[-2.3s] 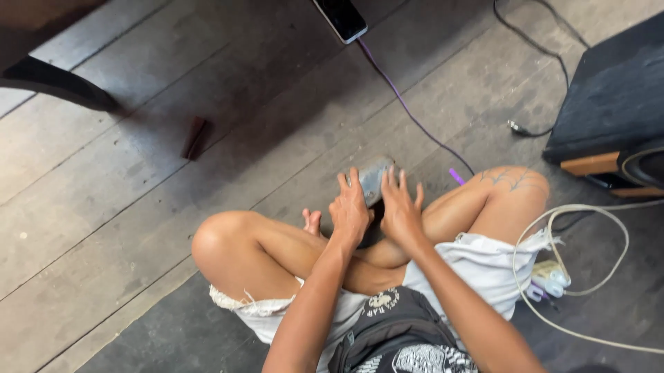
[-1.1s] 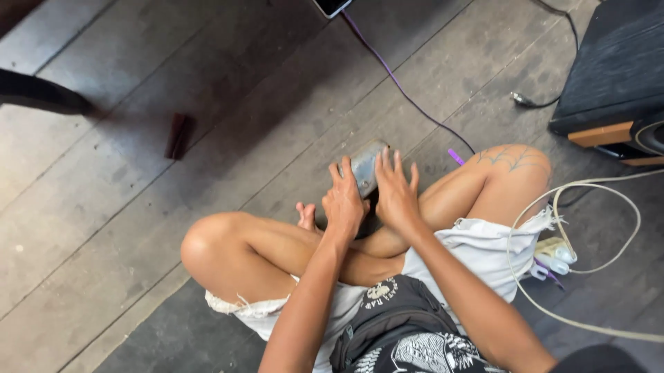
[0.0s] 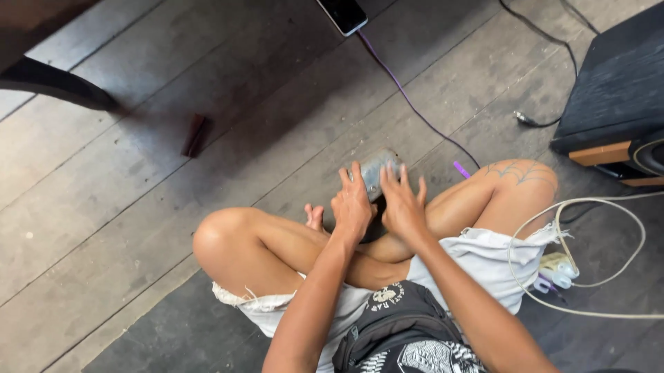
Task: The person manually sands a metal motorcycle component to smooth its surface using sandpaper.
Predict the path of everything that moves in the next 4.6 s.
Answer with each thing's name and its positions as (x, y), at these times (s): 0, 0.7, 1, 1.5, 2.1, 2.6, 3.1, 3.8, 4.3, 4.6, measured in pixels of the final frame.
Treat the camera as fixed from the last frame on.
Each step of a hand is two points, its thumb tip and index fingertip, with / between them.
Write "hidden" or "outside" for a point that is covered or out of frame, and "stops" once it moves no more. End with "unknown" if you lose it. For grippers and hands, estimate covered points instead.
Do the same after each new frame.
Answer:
right hand: (394, 211)/(385, 169) (394, 209)/(387, 165) (392, 210)/(385, 168) (392, 223)/(383, 177) (392, 213)/(384, 169) (393, 216)/(383, 174) (396, 211)/(389, 170) (397, 214)/(395, 171) stops

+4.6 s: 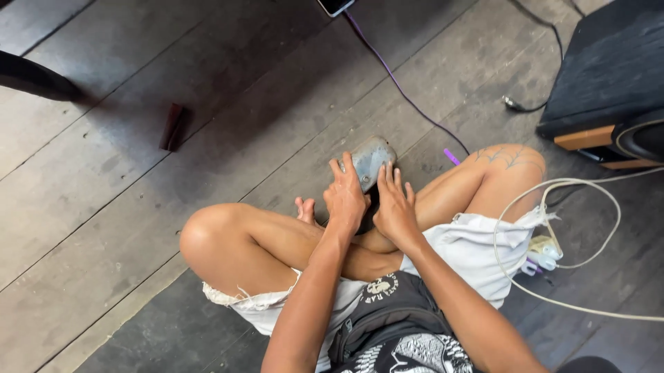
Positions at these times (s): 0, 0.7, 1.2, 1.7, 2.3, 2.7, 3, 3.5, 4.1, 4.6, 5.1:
right hand: (387, 208)/(387, 164) (387, 205)/(386, 161) (388, 204)/(385, 161) (388, 204)/(386, 161) (392, 199)/(393, 158) (397, 193)/(397, 155) (395, 191)/(393, 151) (394, 199)/(389, 157) (397, 188)/(390, 150) (394, 197)/(384, 156) (391, 191)/(381, 149)

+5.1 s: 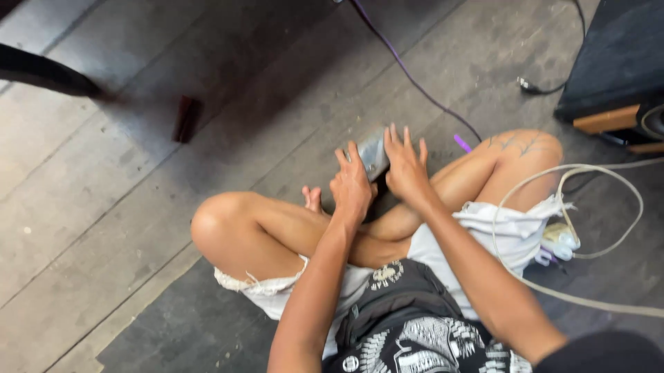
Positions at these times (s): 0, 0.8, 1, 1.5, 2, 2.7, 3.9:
right hand: (398, 178)/(389, 135) (401, 169)/(389, 129) (398, 179)/(387, 137) (396, 174)/(386, 133) (399, 168)/(388, 128) (399, 183)/(382, 141) (400, 188)/(395, 147)

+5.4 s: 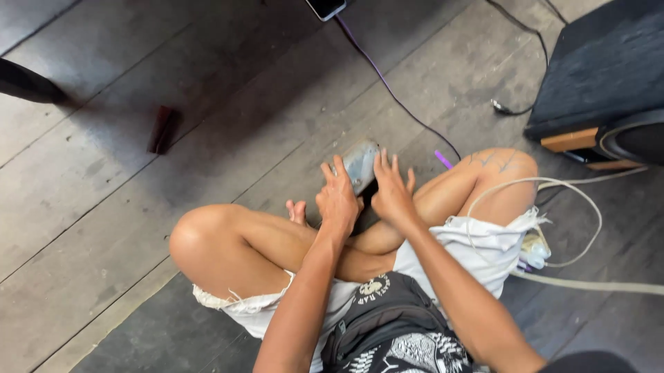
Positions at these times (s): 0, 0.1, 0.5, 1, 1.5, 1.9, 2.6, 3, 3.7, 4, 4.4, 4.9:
right hand: (386, 193)/(380, 152) (386, 189)/(381, 147) (383, 207)/(377, 163) (387, 200)/(383, 157) (383, 204)/(378, 159) (377, 207)/(373, 161) (380, 208)/(368, 164) (381, 203)/(366, 159) (377, 194)/(364, 154) (376, 194)/(361, 160) (378, 157)/(375, 145) (366, 165)/(380, 131)

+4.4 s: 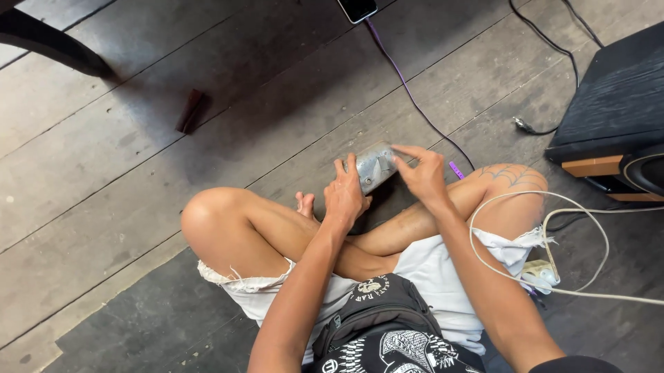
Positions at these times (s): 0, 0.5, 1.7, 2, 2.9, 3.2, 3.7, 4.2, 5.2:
small dark piece of sandpaper: hidden (407, 155) (409, 146) (410, 146) (413, 148) (414, 149) (426, 145) (411, 155) hidden
right hand: (394, 159)/(392, 147) (381, 167)/(398, 136) (386, 159)/(398, 138) (387, 162)/(401, 138) (380, 173)/(400, 142) (401, 152)/(409, 144) (419, 148)/(418, 139) (402, 160)/(401, 149) (401, 187)/(397, 155)

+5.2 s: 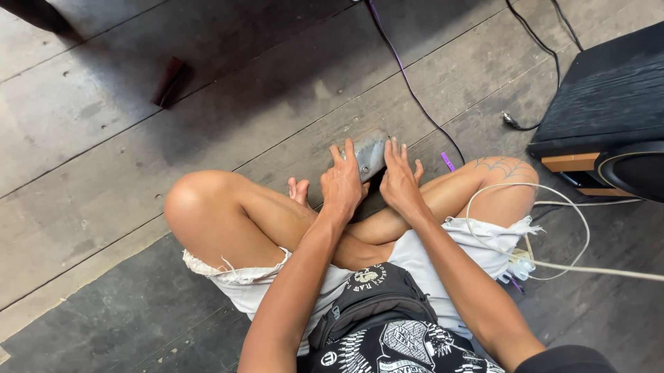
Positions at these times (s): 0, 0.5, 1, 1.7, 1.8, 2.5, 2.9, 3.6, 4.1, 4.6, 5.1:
gray metal motorcycle part: (367, 157) (364, 157) (363, 157) (362, 154) (363, 154) (363, 151) (362, 152) (361, 152) (359, 147) stops
left hand: (366, 187)/(346, 144) (364, 186)/(344, 143) (363, 185)/(343, 144) (380, 171)/(334, 145) (379, 170)/(336, 145) (376, 170)/(336, 146) (375, 170)/(335, 146) (374, 170)/(334, 145) (368, 161)/(333, 145) (357, 163)/(332, 143) (357, 158)/(330, 139)
right hand: (389, 177)/(387, 143) (389, 171)/(375, 136) (391, 165)/(376, 133) (394, 148)/(373, 132) (393, 149)/(374, 131) (382, 150)/(378, 128) (381, 150)/(376, 128) (379, 150)/(375, 127) (368, 156)/(360, 136) (354, 162)/(360, 138) (352, 160)/(359, 138)

